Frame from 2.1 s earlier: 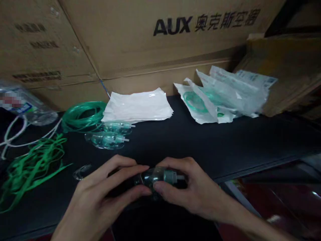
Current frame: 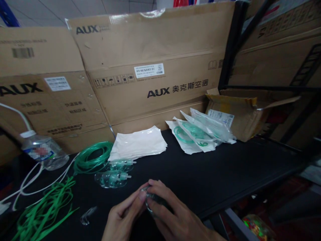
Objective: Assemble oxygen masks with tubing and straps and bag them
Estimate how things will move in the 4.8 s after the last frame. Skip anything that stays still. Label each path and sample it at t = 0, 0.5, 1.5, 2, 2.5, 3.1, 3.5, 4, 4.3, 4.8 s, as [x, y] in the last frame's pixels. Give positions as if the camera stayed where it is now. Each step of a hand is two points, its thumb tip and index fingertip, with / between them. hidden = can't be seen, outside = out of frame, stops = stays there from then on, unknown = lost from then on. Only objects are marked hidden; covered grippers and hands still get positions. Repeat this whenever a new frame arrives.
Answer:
clear green oxygen mask: [153, 202] [153, 198] [153, 203] [151, 204] [148, 199] [151, 202] [151, 202] [152, 203] [151, 203] [150, 207]
left hand: [145, 193]/[149, 184] [145, 193]/[145, 183] [149, 200]/[148, 186] [147, 199]/[147, 185] [141, 193]/[143, 185] [143, 196]/[145, 190] [147, 196]/[146, 193] [144, 197]/[145, 192] [144, 198]/[144, 194] [143, 197]/[147, 191]
right hand: [158, 212]/[144, 202] [158, 200]/[153, 191] [150, 197]/[143, 201] [149, 199]/[144, 201] [149, 192]/[146, 197] [151, 195]/[147, 199] [150, 196]/[146, 199] [150, 196]/[145, 198] [150, 196]/[144, 197] [149, 199]/[143, 198]

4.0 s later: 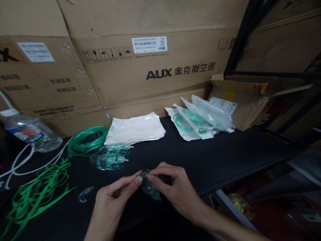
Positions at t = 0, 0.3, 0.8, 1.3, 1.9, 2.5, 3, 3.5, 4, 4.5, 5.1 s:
clear green oxygen mask: [148, 184] [148, 184] [147, 188] [146, 188] [147, 192] [148, 192] [156, 191] [148, 179] [144, 180] [142, 184] [140, 186]
silver metal nose clip: [143, 174] [143, 174] [143, 179] [144, 179] [142, 183] [143, 183] [147, 185] [140, 173] [138, 178] [136, 181] [135, 183]
green elastic strap: hidden hidden hidden hidden hidden hidden hidden hidden hidden [36, 187] [16, 180]
left hand: [141, 179]/[142, 174] [141, 179]/[141, 176] [139, 179]/[143, 173] [140, 180]/[142, 174] [140, 181]/[145, 177] [141, 183]/[143, 180] [145, 186]/[146, 193] [140, 174]/[142, 188] [101, 184]/[109, 187] [51, 189]/[48, 191] [12, 159]/[5, 163]
right hand: [147, 178]/[142, 180] [147, 178]/[141, 179] [146, 181]/[139, 179] [148, 185]/[139, 182] [146, 186]/[138, 184] [147, 187]/[139, 186] [150, 176]/[148, 186] [154, 164]/[145, 163] [146, 180]/[143, 171] [145, 181]/[140, 174] [145, 183]/[139, 177]

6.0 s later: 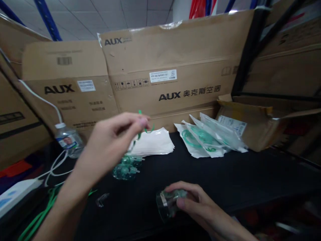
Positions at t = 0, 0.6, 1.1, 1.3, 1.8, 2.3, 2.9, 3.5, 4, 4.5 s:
clear green oxygen mask: [169, 204] [196, 206] [201, 206] [197, 202] [200, 190] [201, 186] [199, 180] [194, 215] [179, 231] [180, 226]
silver metal nose clip: [164, 199] [192, 201] [197, 201] [193, 199] [194, 186] [196, 182] [195, 177] [189, 213] [171, 234] [174, 225]
green elastic strap: [140, 131] [160, 188] [169, 175] [162, 185] [167, 192] [167, 192] [167, 190] [167, 194] [161, 196] [159, 199]
left hand: [147, 122]/[149, 127] [158, 163]/[158, 165] [164, 163]/[150, 160] [152, 191]/[144, 180] [163, 184]/[172, 179] [161, 181]/[183, 194] [170, 184]/[183, 197] [175, 190]/[183, 199] [175, 190]/[180, 197] [173, 195]/[183, 199]
right hand: [177, 201]/[166, 191] [206, 205]/[192, 191] [210, 202]/[195, 192] [207, 200]/[193, 191] [207, 194]/[197, 180] [209, 186]/[199, 176] [206, 182]/[199, 172] [205, 217]/[191, 202] [187, 240]/[175, 223] [186, 220]/[178, 213]

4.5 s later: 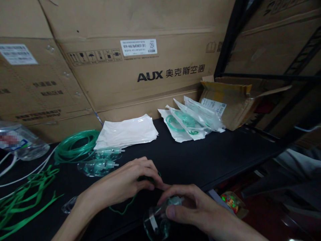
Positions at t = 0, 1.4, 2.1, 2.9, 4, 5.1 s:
clear green oxygen mask: [160, 220] [174, 152] [171, 148] [164, 155] [158, 162] [155, 160]
green elastic strap: [133, 199] [139, 187] [141, 185] [136, 185] stops
left hand: [154, 186]/[164, 188] [158, 151]/[159, 152] [159, 149]/[160, 149] [156, 148]/[159, 148] [159, 157]/[164, 149] [156, 152]/[159, 149]
right hand: [165, 215]/[158, 205] [180, 145]/[168, 149] [178, 142]/[169, 147] [169, 155]/[165, 148] [160, 153]/[157, 155] [166, 160]/[164, 149]

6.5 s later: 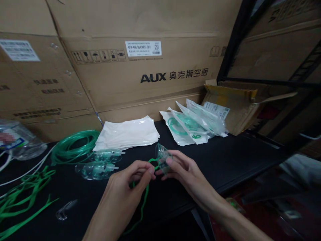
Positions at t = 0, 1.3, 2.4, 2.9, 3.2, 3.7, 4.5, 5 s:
clear green oxygen mask: [164, 159] [161, 164] [162, 164] [158, 166] [159, 168] [160, 177] [161, 182] [155, 187]
green elastic strap: [146, 191] [143, 204] [142, 199] [144, 203] [140, 210] [148, 214] [145, 206] [129, 200]
left hand: [153, 170]/[155, 171] [156, 171]/[161, 171] [155, 171]/[163, 171] [158, 174]/[157, 157] [160, 178]/[161, 165] [156, 180]/[160, 176] [156, 177]/[157, 173] [150, 175]/[152, 167]
right hand: [168, 160]/[162, 155] [167, 161]/[160, 165] [164, 166]/[160, 163] [163, 174]/[162, 170] [162, 174]/[160, 174] [165, 174]/[162, 177] [177, 176]/[170, 168] [160, 199]/[148, 177]

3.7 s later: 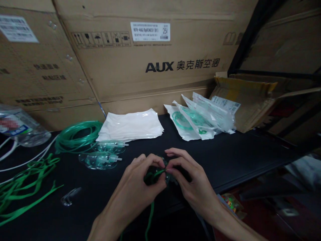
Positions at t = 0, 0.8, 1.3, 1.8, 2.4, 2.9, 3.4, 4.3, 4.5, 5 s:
clear green oxygen mask: [165, 171] [165, 176] [160, 180] [186, 176] [169, 170] [161, 168] [161, 168] [181, 151] stops
green elastic strap: [152, 206] [149, 198] [133, 192] [130, 185] [128, 174] [128, 171] [121, 171] [155, 168] stops
coil of green tubing: [79, 136] [79, 136] [79, 136] [79, 136] [79, 136] [79, 136] [79, 136] [80, 135] [82, 136] [73, 127]
left hand: [160, 173]/[164, 169] [160, 170]/[161, 166] [155, 167]/[157, 160] [95, 171]/[104, 163] [165, 178]/[165, 190] [159, 176]/[162, 178] [157, 173]/[162, 178] [72, 131]/[90, 121] [87, 131]/[99, 126] [64, 111]/[66, 109]
right hand: [170, 167]/[167, 171] [183, 170]/[175, 161] [165, 192]/[154, 169] [187, 188]/[180, 166] [169, 186]/[166, 159] [175, 183]/[169, 185] [171, 178]/[171, 158] [185, 151]/[181, 145] [183, 151]/[180, 147] [181, 152]/[179, 147]

